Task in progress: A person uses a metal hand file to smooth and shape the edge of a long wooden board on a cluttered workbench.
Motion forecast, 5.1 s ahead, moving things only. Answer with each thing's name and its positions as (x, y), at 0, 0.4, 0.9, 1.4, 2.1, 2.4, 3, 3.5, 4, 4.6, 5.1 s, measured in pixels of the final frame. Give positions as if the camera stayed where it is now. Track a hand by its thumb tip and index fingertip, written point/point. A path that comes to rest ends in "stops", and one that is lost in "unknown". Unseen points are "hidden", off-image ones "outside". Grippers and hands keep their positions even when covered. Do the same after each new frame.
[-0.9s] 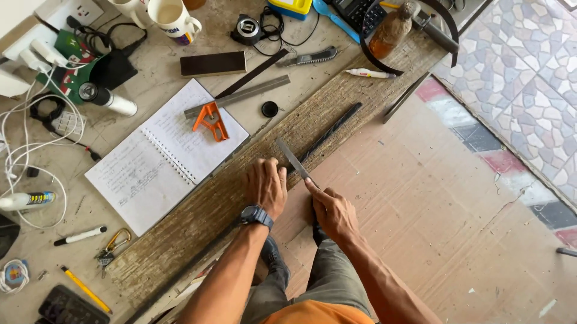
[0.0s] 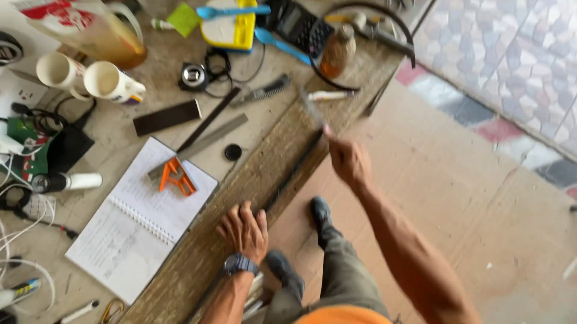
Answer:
metal hand file with green handle: (321, 123) (381, 156) (391, 167) (387, 166) (339, 129) (338, 126) (322, 124) (323, 127) (326, 124) (416, 101) (426, 75)
long thin dark wooden strip: (236, 250) (259, 227) (259, 227) (263, 231) (269, 187) (244, 203) (225, 220) (224, 228) (227, 234) (233, 254) (232, 230)
left hand: (261, 211)/(248, 204) (272, 219)/(261, 213) (268, 222)/(261, 217) (328, 149)/(317, 139) (325, 138)/(315, 125) (316, 132)/(311, 122) (311, 133)/(307, 123) (312, 135)/(309, 126) (313, 137)/(309, 127) (288, 183)/(285, 164) (236, 239)/(225, 234)
right hand: (334, 145)/(323, 126) (385, 177)/(381, 145) (400, 179)/(383, 158) (396, 179)/(384, 157) (365, 149)/(349, 133) (360, 141)/(345, 129) (347, 139)/(331, 129) (347, 140)/(331, 130) (350, 137)/(332, 129) (435, 120)/(424, 84) (446, 93)/(422, 93)

